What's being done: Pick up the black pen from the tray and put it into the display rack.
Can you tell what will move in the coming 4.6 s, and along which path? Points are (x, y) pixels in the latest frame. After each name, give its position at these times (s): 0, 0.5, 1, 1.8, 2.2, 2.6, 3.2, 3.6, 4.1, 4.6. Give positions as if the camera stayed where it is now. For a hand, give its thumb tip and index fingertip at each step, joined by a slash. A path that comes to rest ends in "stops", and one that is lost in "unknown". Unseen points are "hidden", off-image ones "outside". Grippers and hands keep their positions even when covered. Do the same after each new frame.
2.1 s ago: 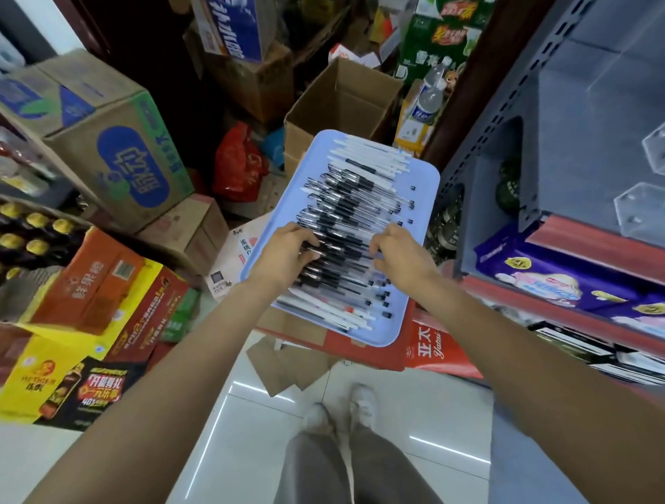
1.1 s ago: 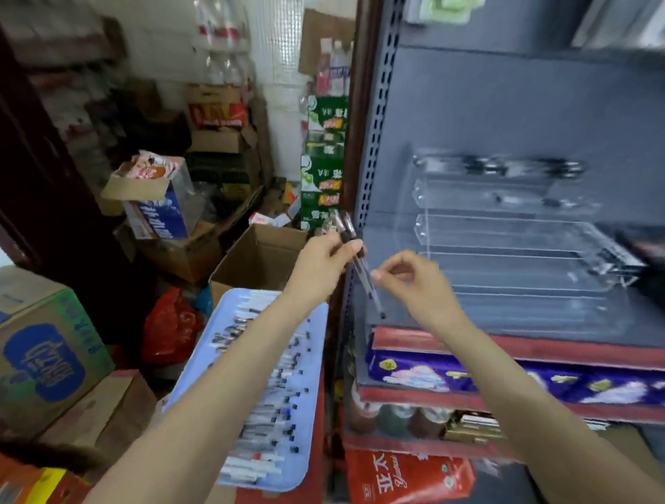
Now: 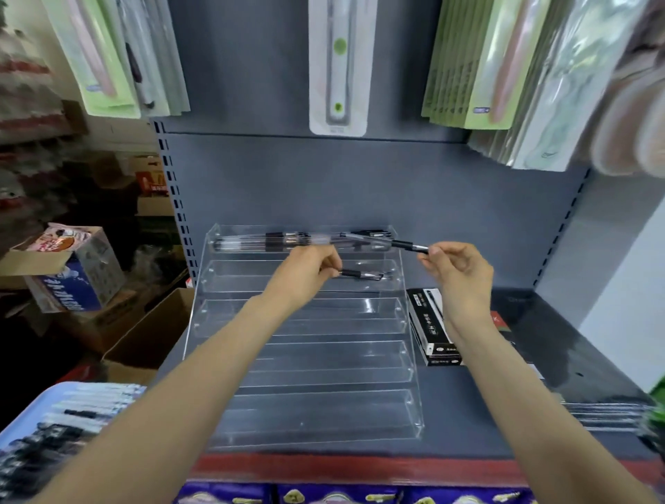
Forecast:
black gel pen: (341, 272) (347, 275) (357, 280) (357, 280) (357, 280) (357, 280) hidden hidden hidden hidden
black gel pen: (389, 243) (383, 250) (373, 255) (353, 274) (356, 277) (358, 276) (326, 286) hidden hidden hidden
left hand: (334, 270)/(339, 269) (336, 277)/(344, 268) (323, 266)/(336, 252) (328, 266)/(336, 266) (331, 275)/(340, 274) (339, 278)/(346, 274) (178, 316)/(186, 307) outside outside outside
right hand: (432, 247)/(435, 246) (425, 252)/(426, 250) (415, 257)/(415, 256) (396, 292)/(397, 259) (399, 291)/(397, 257) (398, 292)/(398, 257) (219, 323)/(208, 306) outside outside outside

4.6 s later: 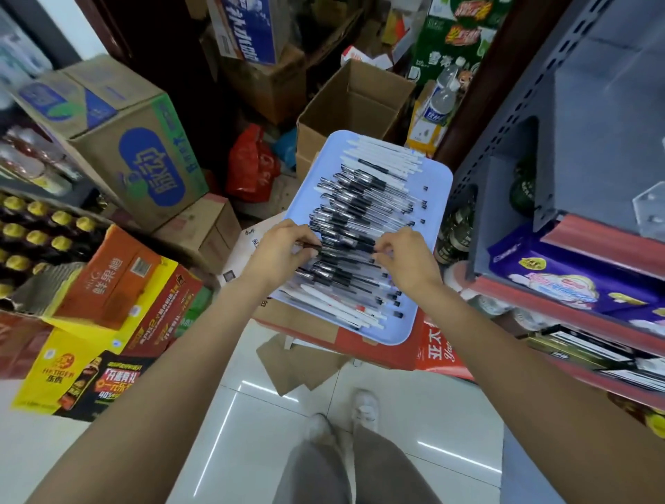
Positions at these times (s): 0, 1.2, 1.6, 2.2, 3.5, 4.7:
black gel pen: (338, 253) outside outside outside outside hidden
black gel pen: (351, 249) outside outside outside outside outside
left hand: (313, 248)/(317, 241) outside outside outside outside outside
right hand: (377, 250)/(378, 253) outside outside outside outside outside

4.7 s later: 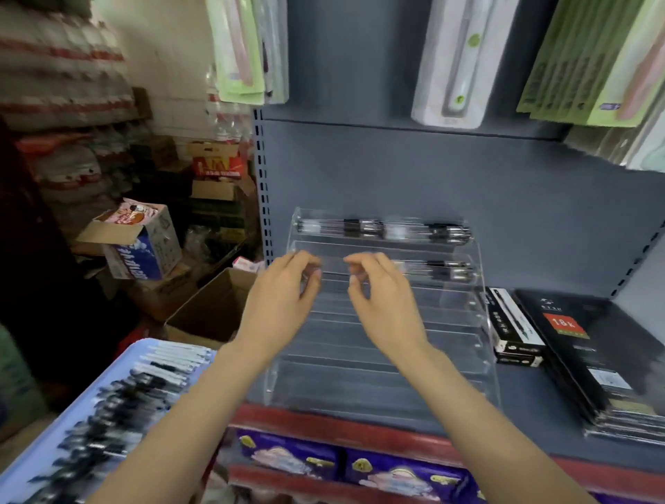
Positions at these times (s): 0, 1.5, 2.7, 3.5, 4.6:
black gel pen: hidden hidden (310, 287) (428, 258) (425, 261)
black gel pen: hidden hidden (365, 301) (525, 246) (507, 247)
left hand: (318, 271)/(321, 264) (57, 471)/(74, 460) (321, 286)/(334, 278) (427, 254)/(428, 250) (442, 267)/(435, 256)
right hand: (354, 276)/(343, 257) (130, 462)/(131, 463) (359, 304)/(352, 301) (536, 244)/(530, 242) (520, 246)/(511, 243)

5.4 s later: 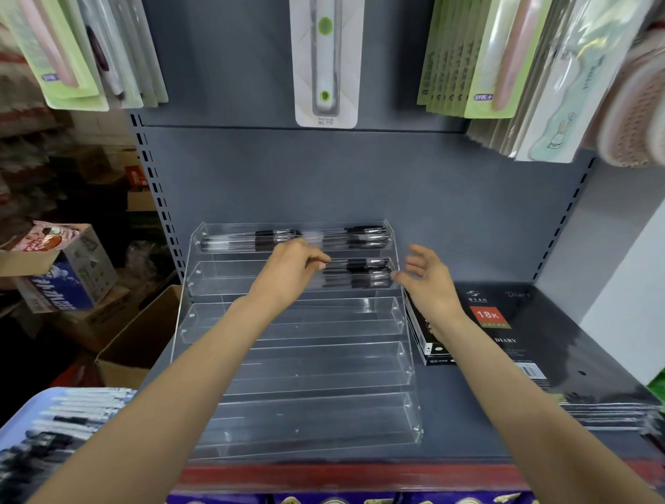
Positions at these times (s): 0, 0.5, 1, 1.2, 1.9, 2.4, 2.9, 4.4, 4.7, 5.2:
black gel pen: (347, 262) (347, 269) (351, 268) (352, 269) (308, 287) hidden hidden hidden hidden hidden
black gel pen: hidden hidden hidden hidden hidden hidden hidden (102, 334) (228, 296) (244, 270)
black gel pen: hidden hidden hidden hidden hidden hidden hidden (96, 332) (195, 279) (184, 247)
left hand: (320, 259)/(328, 254) (356, 275)/(361, 264) (367, 274)/(368, 264) (363, 274)/(365, 252) (107, 355)/(121, 348) outside outside (97, 339)/(92, 351) (197, 280)/(200, 289) (180, 247)/(196, 228)
right hand: (392, 271)/(407, 245) (393, 288)/(391, 257) (393, 288)/(390, 256) (392, 287)/(390, 254) (156, 358)/(142, 351) outside outside (110, 336)/(114, 298) (251, 296)/(241, 294) (270, 263)/(270, 259)

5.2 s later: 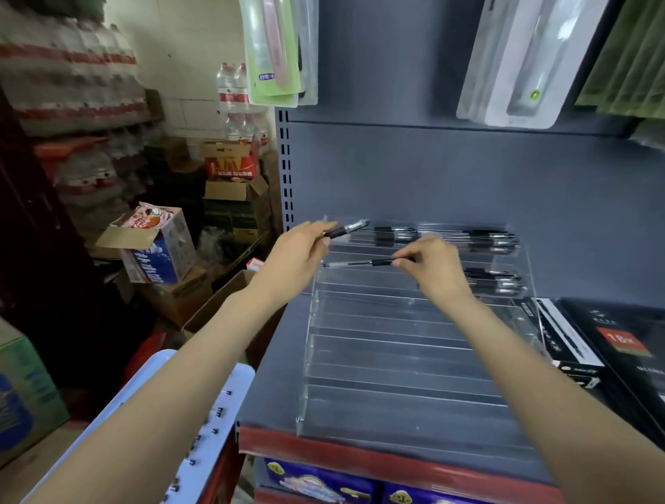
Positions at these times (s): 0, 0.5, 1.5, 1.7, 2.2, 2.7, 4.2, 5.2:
black gel pen: (327, 236) (339, 248) (368, 268) (367, 268) (367, 273) (367, 273) hidden hidden
black gel pen: hidden hidden hidden hidden hidden hidden (116, 447) (317, 293)
black gel pen: hidden hidden hidden hidden hidden hidden (99, 454) (312, 297)
left hand: (328, 236)/(338, 219) (337, 248)/(339, 243) (325, 266)/(319, 241) (324, 265)/(318, 241) (317, 263)/(315, 253) (127, 396)/(130, 401) (82, 444)/(83, 444) (327, 296)/(326, 307)
right hand: (395, 259)/(393, 255) (392, 264)/(389, 259) (397, 267)/(396, 265) (395, 271)/(395, 268) (375, 264)/(369, 263) (174, 387)/(166, 389) (160, 451)/(158, 455) (351, 292)/(354, 262)

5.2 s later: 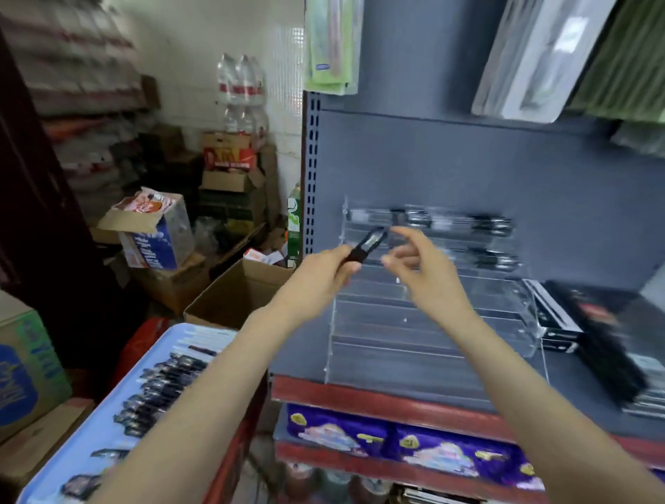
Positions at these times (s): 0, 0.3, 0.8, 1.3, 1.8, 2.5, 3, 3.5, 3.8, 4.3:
black gel pen: (353, 256) (397, 245) (396, 243) (388, 248) (391, 244) (391, 244) hidden hidden hidden hidden
black gel pen: (349, 258) (389, 241) (355, 224) (359, 230) (399, 222) (386, 244) (392, 244) hidden hidden hidden
left hand: (360, 260)/(358, 269) (392, 242)/(382, 250) (352, 222)/(362, 204) (358, 232)/(364, 227) (365, 220)/(364, 198) (346, 234)/(339, 224) (324, 251)/(324, 236) (139, 388)/(147, 381) (113, 441)/(131, 423) (115, 424)/(132, 414)
right hand: (382, 255)/(384, 231) (418, 245)/(417, 239) (424, 239)/(419, 236) (408, 251)/(403, 250) (426, 225)/(421, 221) (406, 252)/(401, 251) (365, 254)/(351, 245) (188, 381)/(185, 376) (175, 433)/(176, 417) (187, 428)/(191, 427)

